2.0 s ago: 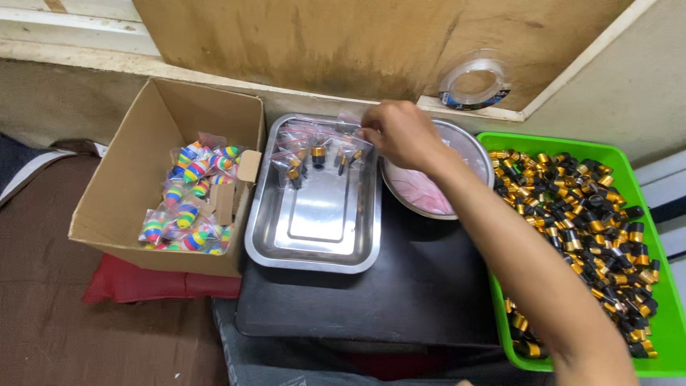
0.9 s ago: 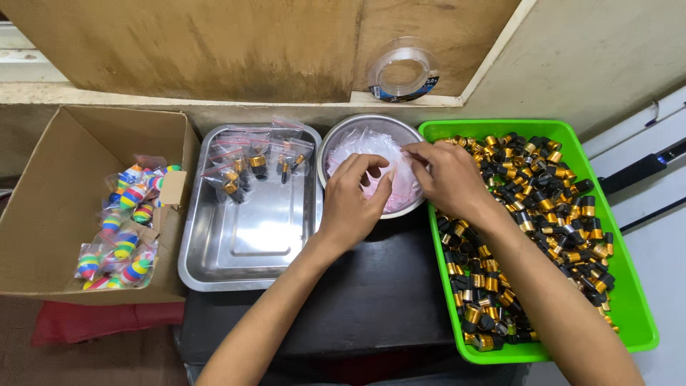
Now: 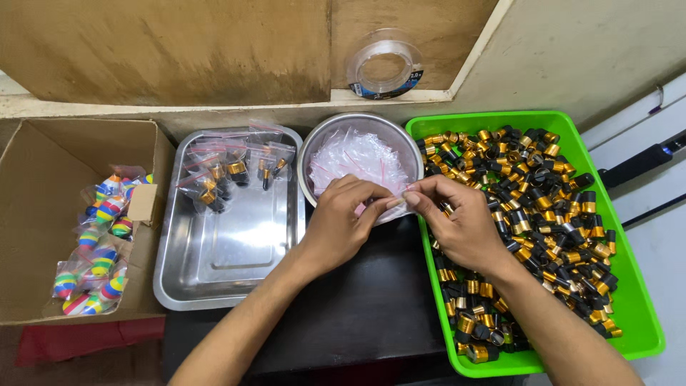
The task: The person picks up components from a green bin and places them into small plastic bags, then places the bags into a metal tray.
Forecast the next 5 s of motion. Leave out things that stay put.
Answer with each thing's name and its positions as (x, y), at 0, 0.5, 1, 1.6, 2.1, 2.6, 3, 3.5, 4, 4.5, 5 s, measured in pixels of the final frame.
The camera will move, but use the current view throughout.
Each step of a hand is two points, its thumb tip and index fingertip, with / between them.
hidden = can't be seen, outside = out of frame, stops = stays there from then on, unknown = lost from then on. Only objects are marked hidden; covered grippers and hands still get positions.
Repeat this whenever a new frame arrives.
small clear zip bag with red seal: (388, 207) (402, 198) (401, 195) (397, 194) (395, 195) (392, 200) (387, 205) (388, 205) (384, 205) (385, 207) (386, 199)
left hand: (394, 201)/(393, 200) (405, 189)/(407, 191) (402, 189)/(406, 186) (412, 208)/(414, 165) (411, 205)/(416, 174) (408, 208)/(418, 185) (407, 210)/(417, 190) (410, 214)/(416, 184) (410, 215)/(414, 185) (411, 213)/(415, 190) (410, 207)/(411, 178)
right hand: (407, 192)/(403, 192) (446, 176)/(426, 168) (415, 197)/(412, 188) (427, 207)/(408, 187) (411, 206)/(407, 197) (412, 207)/(402, 199) (404, 218)/(396, 200) (402, 230)/(394, 208) (403, 230)/(398, 194) (407, 214)/(396, 200) (460, 182)/(446, 177)

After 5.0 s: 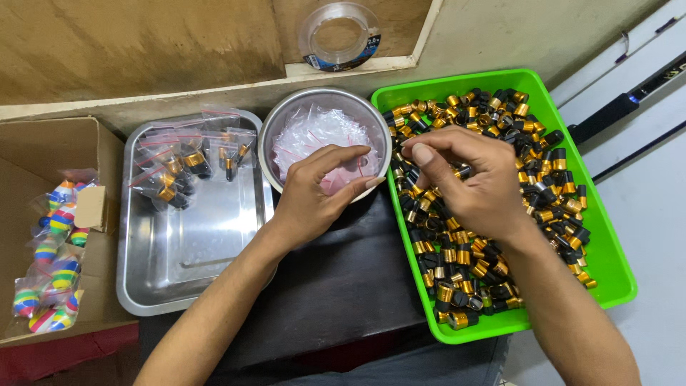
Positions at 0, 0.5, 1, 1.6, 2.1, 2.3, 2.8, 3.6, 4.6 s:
small clear zip bag with red seal: (347, 176) (350, 171) (352, 172) (352, 175) (356, 174) (352, 173) (351, 174) (365, 183) (367, 182)
slim black-and-gold cap: hidden hidden hidden hidden (390, 158) (382, 160) (362, 167) (360, 193) (357, 192)
left hand: (373, 181)/(370, 150) (374, 178)/(373, 149) (375, 180)/(374, 148) (376, 183)/(376, 148) (375, 184)/(374, 151) (376, 182)/(375, 153) (370, 175)/(379, 152) (370, 174)/(372, 161) (367, 168)/(369, 167)
right hand: (419, 149)/(404, 145) (434, 200)/(420, 200) (425, 226)/(414, 216) (427, 228)/(421, 222) (397, 153)/(386, 142) (391, 161)/(385, 137) (374, 173)/(370, 161) (383, 173)/(377, 167) (386, 170)/(384, 171)

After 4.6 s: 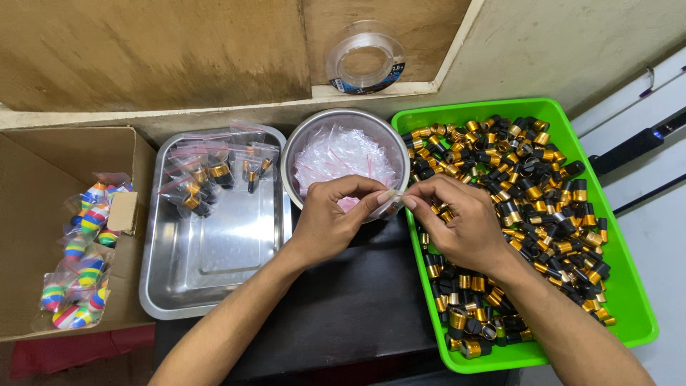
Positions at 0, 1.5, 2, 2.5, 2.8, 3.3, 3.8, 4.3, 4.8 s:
small clear zip bag with red seal: (386, 206) (386, 207) (385, 208) (361, 205) (273, 202) (216, 182) (216, 175) (221, 178) (225, 181)
slim black-and-gold cap: (376, 214) (379, 214) (367, 211) (357, 208) (271, 208) hidden hidden hidden (227, 188)
left hand: (387, 192)/(389, 191) (385, 194)/(392, 194) (387, 198)/(394, 186) (218, 127)/(224, 103) outside (90, 125)/(96, 124) (96, 120)/(92, 116) (181, 121)/(166, 105) (312, 178)/(306, 170)
right hand: (406, 195)/(404, 196) (403, 199)/(401, 202) (393, 202)/(392, 198) (368, 202)/(371, 202) (277, 197)/(276, 189) (223, 176)/(225, 171) (215, 173)/(220, 161) (269, 147)/(279, 138) (334, 208)/(340, 183)

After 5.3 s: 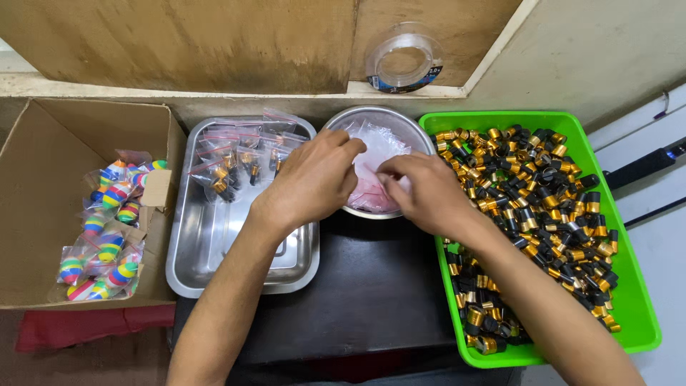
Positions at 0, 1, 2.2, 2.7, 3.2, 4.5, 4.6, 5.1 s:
small clear zip bag with red seal: (375, 180) (401, 191) (403, 187) (399, 185) (396, 186) (401, 178) (402, 178) (395, 182)
left hand: (351, 169)/(352, 161) (388, 187)/(388, 192) (396, 178)/(393, 189) (405, 202)/(415, 163) (410, 201)/(420, 165) (418, 188)/(424, 149) (424, 194)/(423, 148) (421, 199)/(409, 156)
right hand: (385, 180)/(378, 175) (414, 181)/(411, 177) (417, 187)/(414, 183) (407, 210)/(405, 180) (415, 197)/(409, 180) (482, 165)/(483, 140) (513, 159)/(513, 137) (543, 202)/(551, 187)

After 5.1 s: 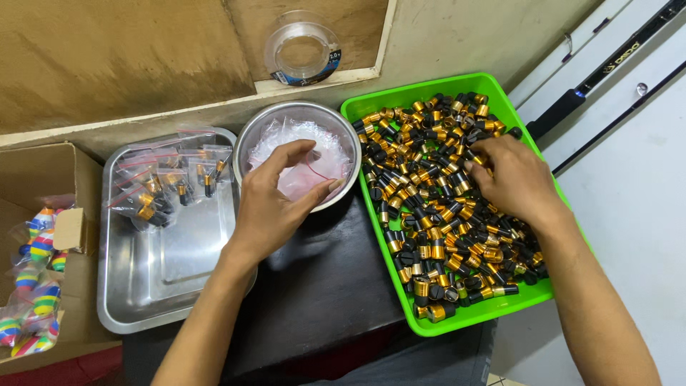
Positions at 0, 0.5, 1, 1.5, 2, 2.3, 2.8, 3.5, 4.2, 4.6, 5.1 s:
small clear zip bag with red seal: (304, 175) (308, 190) (301, 191) (306, 191) (308, 192) (308, 192) (307, 192) (306, 193) (308, 193) stops
thick black-and-gold cap: hidden hidden (367, 156) (361, 170) (376, 174) (369, 173) (358, 217) (364, 228) (358, 184) (351, 177) (341, 184)
left hand: (334, 186)/(313, 147) (335, 200)/(315, 160) (327, 202)/(307, 163) (332, 204)/(316, 166) stops
right hand: (467, 165)/(474, 148) (380, 204)/(373, 181) (368, 174)/(353, 151) (376, 166)/(351, 164) (382, 157)/(359, 173) (379, 165)/(353, 171) (342, 232)/(338, 200) (349, 230)/(348, 217) (365, 190)/(345, 160) (349, 189)/(352, 163) (346, 191)/(340, 167)

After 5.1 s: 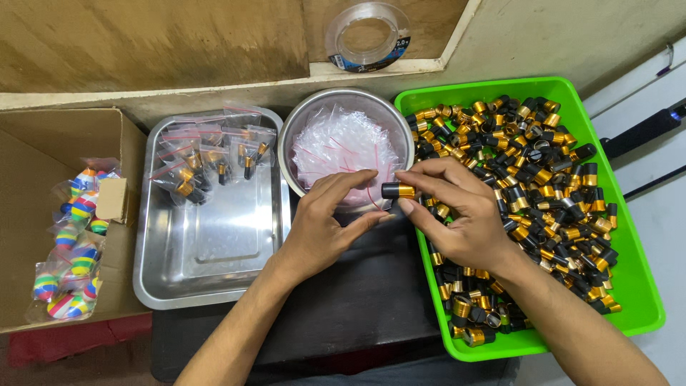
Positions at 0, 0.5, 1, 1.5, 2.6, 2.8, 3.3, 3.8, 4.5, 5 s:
small clear zip bag with red seal: (362, 197) (363, 202) (358, 202) (368, 201) (376, 197) (375, 197) (376, 207) stops
thick black-and-gold cap: (398, 191) (380, 199) (351, 208) (368, 210) (374, 209) (372, 210) (377, 213) (376, 216) (375, 213) (373, 219)
left hand: (384, 214)/(377, 169) (382, 214)/(378, 177) (379, 211)/(372, 174) (368, 194)/(367, 173) (368, 191)/(368, 187) (368, 192)/(369, 190) (376, 197)/(382, 197) (373, 199)/(379, 200) (366, 195)/(368, 199) (379, 204)/(381, 203)
right hand: (402, 198)/(400, 172) (388, 209)/(394, 187) (375, 211)/(369, 200) (392, 179)/(380, 179) (397, 186)/(398, 161) (396, 189)/(395, 165) (382, 199)/(379, 196) (384, 201)/(383, 200) (395, 196)/(399, 200) (395, 202)/(398, 204)

